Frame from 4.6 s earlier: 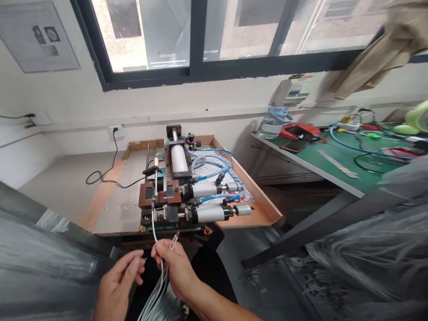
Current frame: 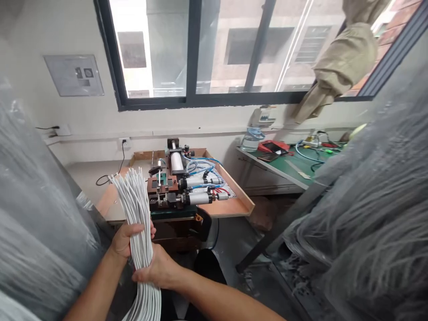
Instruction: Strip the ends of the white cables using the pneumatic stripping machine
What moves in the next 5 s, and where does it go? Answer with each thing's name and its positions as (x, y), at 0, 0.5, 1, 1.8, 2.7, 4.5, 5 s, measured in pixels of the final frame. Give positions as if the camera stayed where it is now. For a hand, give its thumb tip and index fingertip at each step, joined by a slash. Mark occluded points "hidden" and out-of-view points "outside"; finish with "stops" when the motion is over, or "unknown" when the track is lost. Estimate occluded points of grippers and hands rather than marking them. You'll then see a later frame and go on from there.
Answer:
large bundle of white cables: (140, 241) (143, 226) (143, 218) (138, 208) (142, 214) hidden (143, 211)
small bunch of white cables: hidden hidden (156, 214) (163, 209) (171, 213) (172, 212) (168, 210)
left hand: (144, 228)/(149, 221) (151, 228)/(150, 227) (154, 222)/(151, 218) (152, 213)/(146, 211) (153, 217)/(152, 218) unknown
right hand: (136, 283)/(137, 268) (147, 248)/(142, 236) (155, 218)/(152, 223) (164, 203)/(161, 211) (156, 214)/(155, 218) (163, 207)/(159, 214) (159, 206)/(157, 213)

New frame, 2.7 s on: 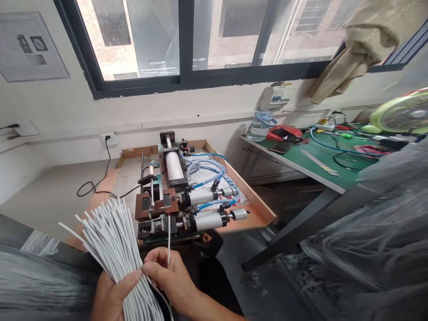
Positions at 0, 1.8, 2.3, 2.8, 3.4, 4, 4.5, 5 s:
right hand: (146, 263)/(145, 266) (156, 247)/(152, 256) (149, 248)/(147, 255) (149, 257)/(148, 263) (155, 246)/(157, 255) (157, 247)/(158, 257) (150, 252)/(151, 260) (154, 248)/(156, 255)

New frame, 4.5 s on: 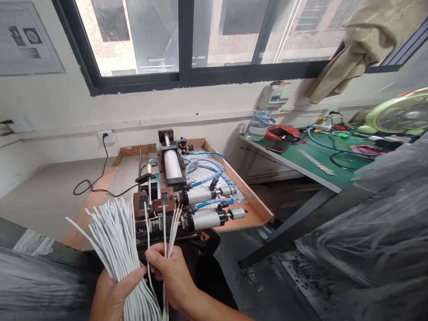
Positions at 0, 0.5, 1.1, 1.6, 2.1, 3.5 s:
large bundle of white cables: (123, 260) (120, 259) (120, 259) (126, 259) (119, 255) (109, 279)
small bunch of white cables: (169, 250) (170, 247) (170, 246) (166, 248) (170, 244) (169, 280)
left hand: (143, 265)/(141, 257) (141, 265)/(138, 259) (138, 263)/(137, 256) (144, 263)/(143, 251) (139, 260)/(135, 258) (130, 276)/(127, 270)
right hand: (147, 252)/(148, 259) (151, 247)/(153, 254) (155, 242)/(153, 248) (146, 254)/(147, 261) (155, 236)/(153, 243) (151, 301)/(153, 307)

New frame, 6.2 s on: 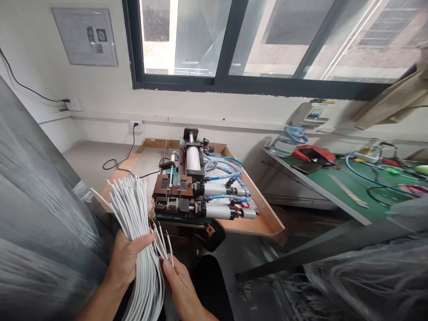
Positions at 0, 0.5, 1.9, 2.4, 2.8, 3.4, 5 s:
large bundle of white cables: (138, 236) (139, 235) (146, 237) (145, 241) (146, 241) (149, 242) (146, 201)
small bunch of white cables: (164, 251) (165, 251) (175, 260) (176, 263) (178, 270) (178, 271) hidden
left hand: (153, 235)/(152, 229) (152, 234)/(153, 228) (159, 241)/(160, 224) (158, 245)/(160, 234) (160, 245)/(161, 232) (160, 248)/(160, 238) (157, 204)/(156, 195)
right hand: (167, 261)/(154, 256) (167, 262)/(154, 262) (161, 233)/(162, 226) (164, 231)/(163, 228) (163, 237)/(165, 231) (164, 237)/(170, 234) unknown

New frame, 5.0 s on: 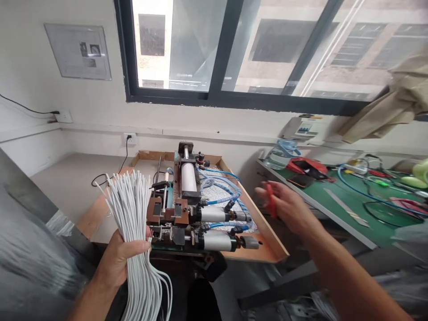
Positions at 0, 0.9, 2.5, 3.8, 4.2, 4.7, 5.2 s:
large bundle of white cables: (134, 239) (152, 225) (131, 279) (131, 263) stops
small bunch of white cables: hidden hidden (169, 307) (164, 260) (178, 263) stops
red-handled scissors: hidden (202, 229) (247, 231) (240, 218) stops
left hand: (147, 242)/(147, 228) (165, 232)/(166, 215) (145, 279)/(145, 265) (148, 271)/(144, 263) (147, 272)/(146, 263) (148, 269)/(143, 261) (149, 271)/(147, 262)

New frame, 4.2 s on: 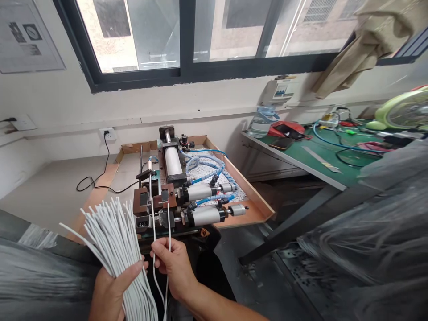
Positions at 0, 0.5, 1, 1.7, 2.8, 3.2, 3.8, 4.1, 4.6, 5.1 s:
left hand: (140, 263)/(139, 254) (140, 259)/(136, 253) (141, 261)/(140, 253) (142, 258)/(141, 247) (141, 258)/(139, 248) (142, 256)/(139, 248) (140, 256)/(139, 250) (142, 257)/(137, 249) (142, 256)/(141, 250) (147, 258)/(144, 246)
right hand: (154, 242)/(154, 252) (154, 244)/(156, 251) (155, 242)/(154, 251) (143, 249)/(144, 252) (156, 242)/(155, 251) (151, 241)/(151, 247) (156, 241)/(157, 249) (156, 237)/(154, 245) (155, 238)/(156, 247) (146, 249)/(148, 255)

